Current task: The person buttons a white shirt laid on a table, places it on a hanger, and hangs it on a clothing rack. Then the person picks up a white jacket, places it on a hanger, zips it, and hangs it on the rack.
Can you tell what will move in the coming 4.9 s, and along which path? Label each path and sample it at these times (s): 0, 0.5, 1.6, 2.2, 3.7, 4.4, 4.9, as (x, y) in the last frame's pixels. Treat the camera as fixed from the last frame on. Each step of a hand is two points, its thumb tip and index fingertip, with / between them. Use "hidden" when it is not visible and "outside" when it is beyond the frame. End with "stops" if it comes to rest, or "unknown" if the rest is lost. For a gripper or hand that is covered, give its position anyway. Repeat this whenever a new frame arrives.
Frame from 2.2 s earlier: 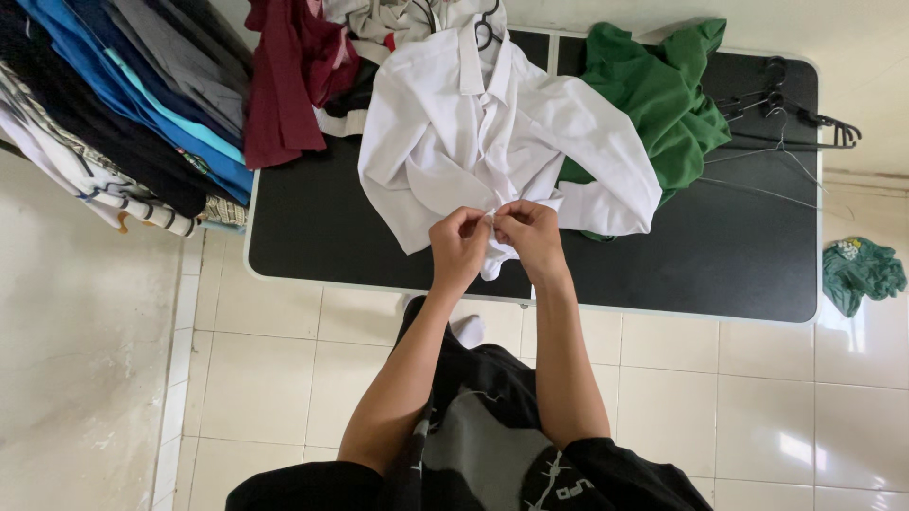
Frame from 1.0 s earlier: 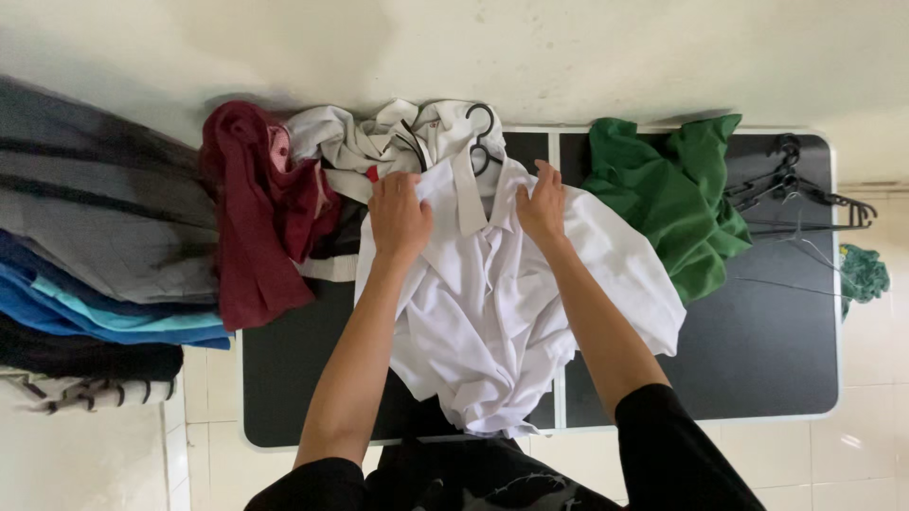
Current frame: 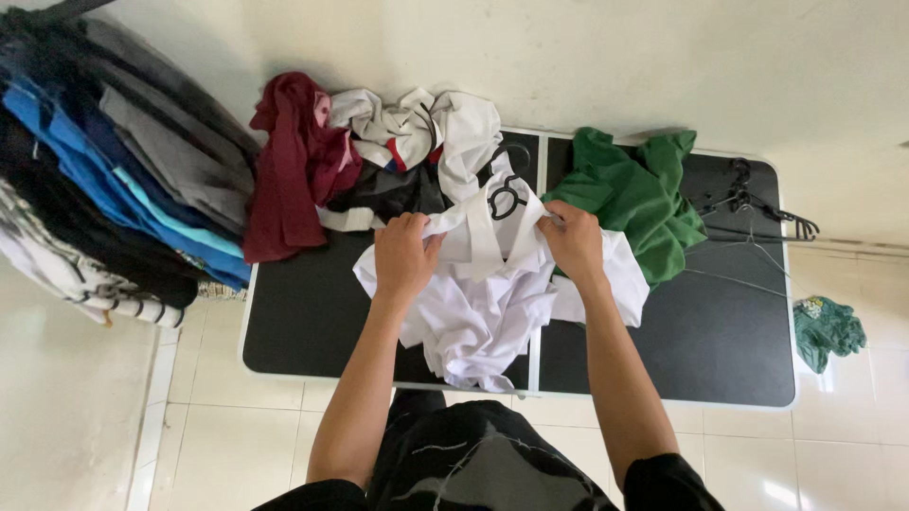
white button-up shirt: (483, 284) (480, 356) outside outside outside outside outside
black plastic hanger: (503, 200) (507, 307) (321, 446) (371, 476) (525, 504) (486, 488) outside
left hand: (442, 235)/(429, 225) (445, 358)/(424, 358) outside outside outside outside outside
right hand: (539, 218)/(543, 208) (557, 328)/(558, 310) outside/(519, 482) (605, 495)/(575, 490) outside outside/(490, 505) outside

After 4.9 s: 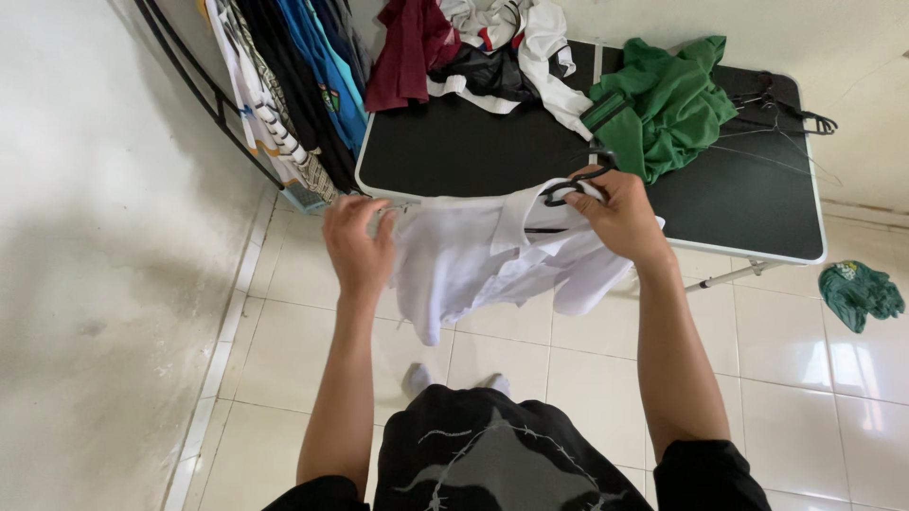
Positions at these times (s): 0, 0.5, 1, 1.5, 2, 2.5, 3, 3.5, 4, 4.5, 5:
white button-up shirt: (497, 255) (500, 275) (478, 251) (446, 250) (474, 253) (461, 259) (474, 261) (485, 265) (473, 268) (481, 249) (493, 272)
black plastic hanger: (564, 192) (490, 205) (448, 196) (398, 199) (407, 203) (460, 194) (484, 194) (534, 191) (532, 202) (527, 184) (477, 214)
left hand: (399, 212)/(391, 205) (492, 214)/(486, 204) (456, 192)/(449, 183) (402, 193)/(393, 184) (410, 196)/(401, 189) (464, 196)/(451, 189) (483, 212)/(461, 189) (410, 245)/(393, 239) (396, 236)/(384, 234) (383, 227)/(368, 222) (463, 222)/(459, 213)
right hand: (566, 197)/(567, 188) (499, 226)/(503, 208) (526, 226)/(540, 184) (576, 206)/(572, 210) (591, 186)/(595, 197) (497, 214)/(496, 194) (488, 203)/(488, 194) (531, 191)/(544, 194) (529, 203)/(538, 201) (526, 187)/(533, 187) (495, 210)/(501, 199)

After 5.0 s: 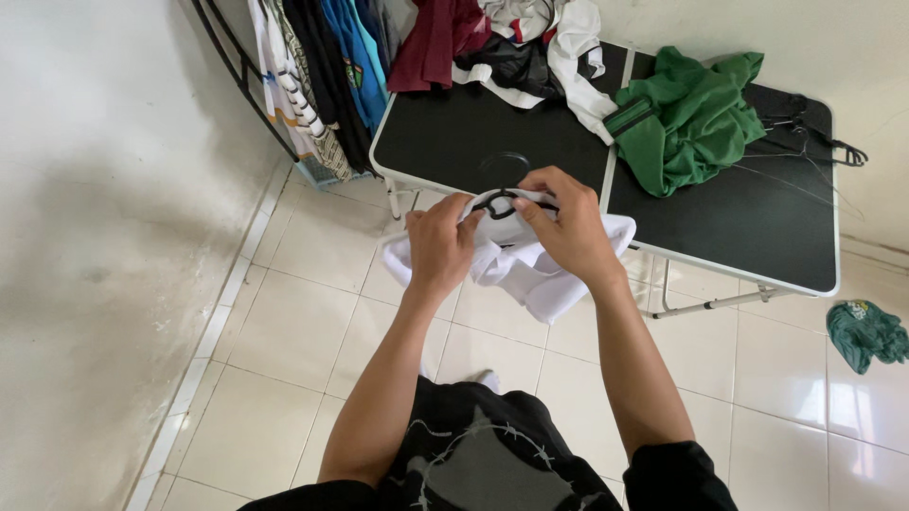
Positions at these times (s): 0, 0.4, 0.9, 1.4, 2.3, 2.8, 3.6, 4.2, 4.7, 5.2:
white button-up shirt: (508, 264) (487, 240) (477, 236) (501, 230) (491, 252) (485, 259) (476, 230) (484, 237) (529, 250) (504, 259)
black plastic hanger: (498, 204) (450, 178) (424, 174) (471, 169) (488, 177) (492, 172) (537, 159) (573, 170) (543, 176) (488, 193)
left hand: (483, 211)/(480, 201) (436, 190)/(431, 183) (417, 176)/(406, 162) (456, 175)/(444, 171) (471, 182)/(465, 177) (473, 180)/(470, 167) (390, 226)/(377, 223) (369, 216)/(358, 216) (478, 223)/(467, 190) (444, 210)/(442, 201)
right hand: (517, 201)/(525, 191) (585, 210)/(590, 201) (624, 186)/(616, 198) (617, 182)/(620, 177) (549, 196)/(551, 177) (490, 181)/(525, 168) (536, 158)/(540, 149) (575, 168)/(580, 163) (541, 174)/(547, 169) (558, 170)/(542, 173)

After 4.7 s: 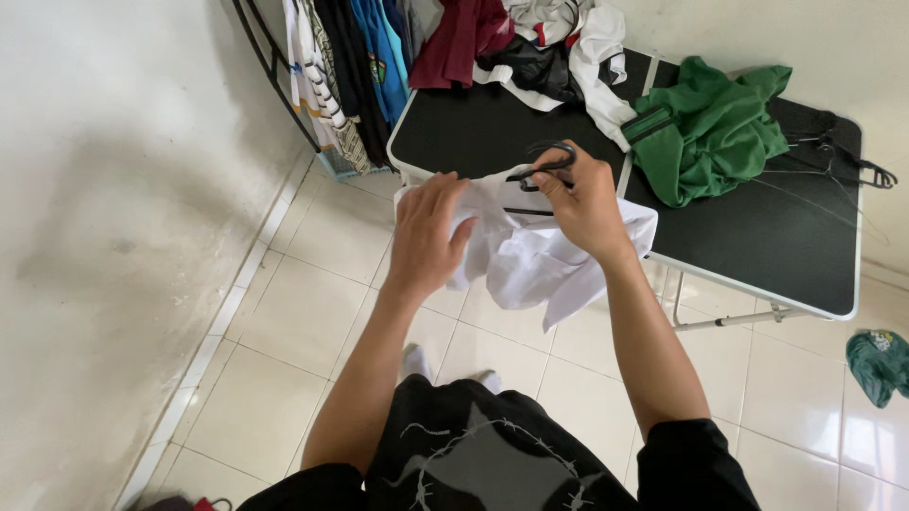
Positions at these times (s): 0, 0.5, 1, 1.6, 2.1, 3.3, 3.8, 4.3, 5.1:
white button-up shirt: (518, 248) (498, 260) (405, 239) (357, 186) (337, 154) outside outside outside outside
black plastic hanger: (537, 176) (521, 225) (356, 175) (233, 100) outside outside outside outside outside
white T-shirt with yellow collar: (308, 74) (308, 74) (308, 74) (308, 74) (308, 74) (308, 74) (308, 74) (308, 74) outside
left hand: (471, 219)/(462, 185) (438, 203)/(437, 194) (342, 176)/(334, 168) (286, 156)/(277, 153) (304, 96)/(292, 89) outside outside outside outside
right hand: (535, 174)/(542, 170) (550, 170)/(535, 172) (516, 194)/(522, 183) (489, 150)/(492, 154) (404, 118)/(397, 102) outside outside outside outside

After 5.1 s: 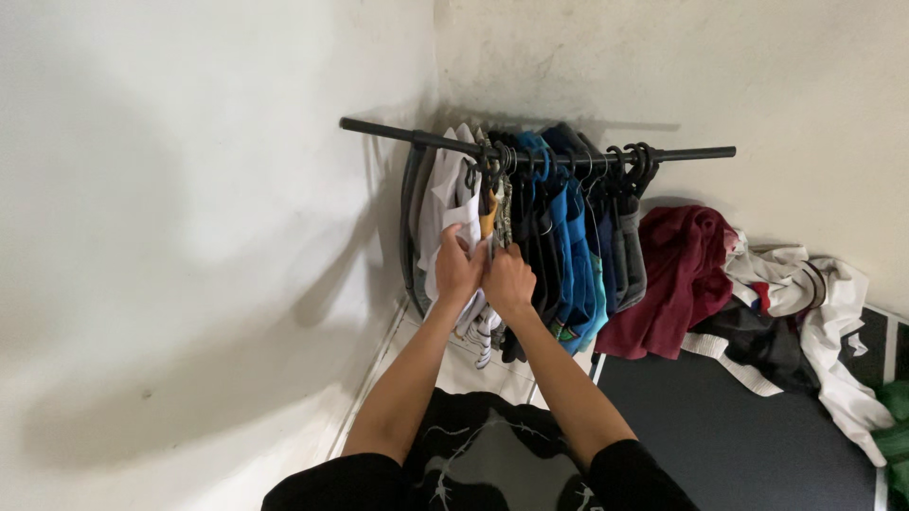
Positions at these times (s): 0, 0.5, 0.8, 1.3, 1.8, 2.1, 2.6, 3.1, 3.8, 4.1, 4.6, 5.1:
white button-up shirt: (447, 213) (444, 225) (455, 229) (458, 236) (454, 248) (467, 251) (481, 282) (458, 268) stops
black plastic hanger: (472, 173) (483, 206) (483, 206) (483, 206) (483, 206) (483, 206) (483, 206) (483, 206) hidden hidden hidden hidden
white T-shirt with yellow collar: (489, 224) (484, 240) (491, 239) (490, 252) (495, 273) (507, 284) (518, 299) (496, 293) stops
left hand: (484, 243)/(462, 227) (469, 259)/(462, 232) (485, 267)/(473, 230) (455, 308)/(450, 296) (415, 319)/(417, 313) (435, 334)/(436, 326) (485, 376)/(483, 364) (520, 356)/(521, 345) (630, 416)/(636, 409) (662, 422)/(668, 417) (681, 380)/(686, 380) (676, 333)/(676, 328)
right hand: (487, 263)/(494, 256) (489, 263)/(498, 260) (493, 271)/(501, 249) (483, 295)/(499, 288) (519, 307)/(520, 299) (531, 350)/(531, 339) (520, 374)/(523, 366) (537, 356)/(537, 347) (692, 450)/(687, 441) (724, 467)/(717, 458) (724, 421)/(723, 410) (710, 347)/(737, 337)

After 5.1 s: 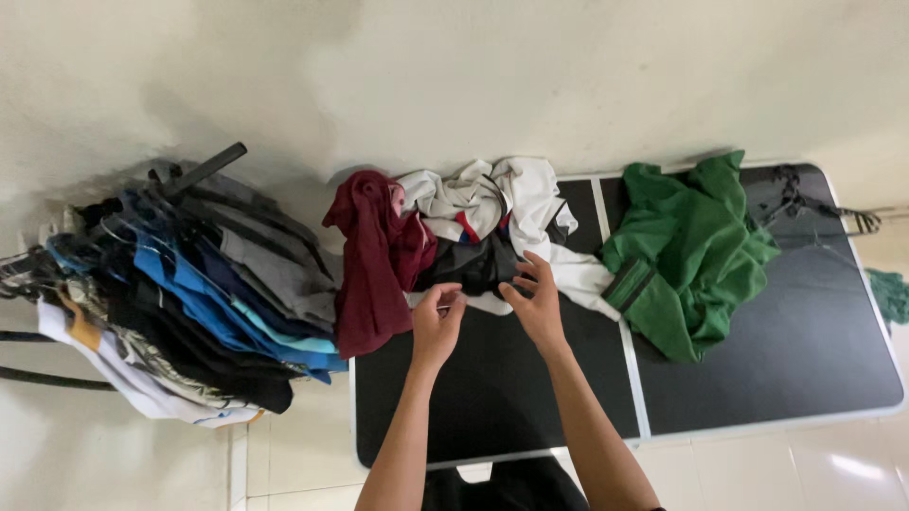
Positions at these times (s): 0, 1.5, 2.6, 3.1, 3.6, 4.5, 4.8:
white jacket with black lining: (490, 234) (528, 248) (569, 336) (570, 336) (599, 349) (611, 354) (630, 348)
maroon garment: (376, 255) (405, 259) (422, 287) stops
left hand: (463, 296)/(462, 285) (474, 266)/(449, 236) (591, 312)/(542, 295) (571, 312)/(561, 298) (582, 318)/(569, 315) (534, 281)/(535, 261) (563, 297)/(559, 274)
right hand: (503, 286)/(523, 255) (570, 248)/(580, 225) (609, 343)/(630, 351) (602, 284)/(621, 253) (657, 265)/(637, 254) (710, 300)/(698, 272) (739, 278)/(721, 241)

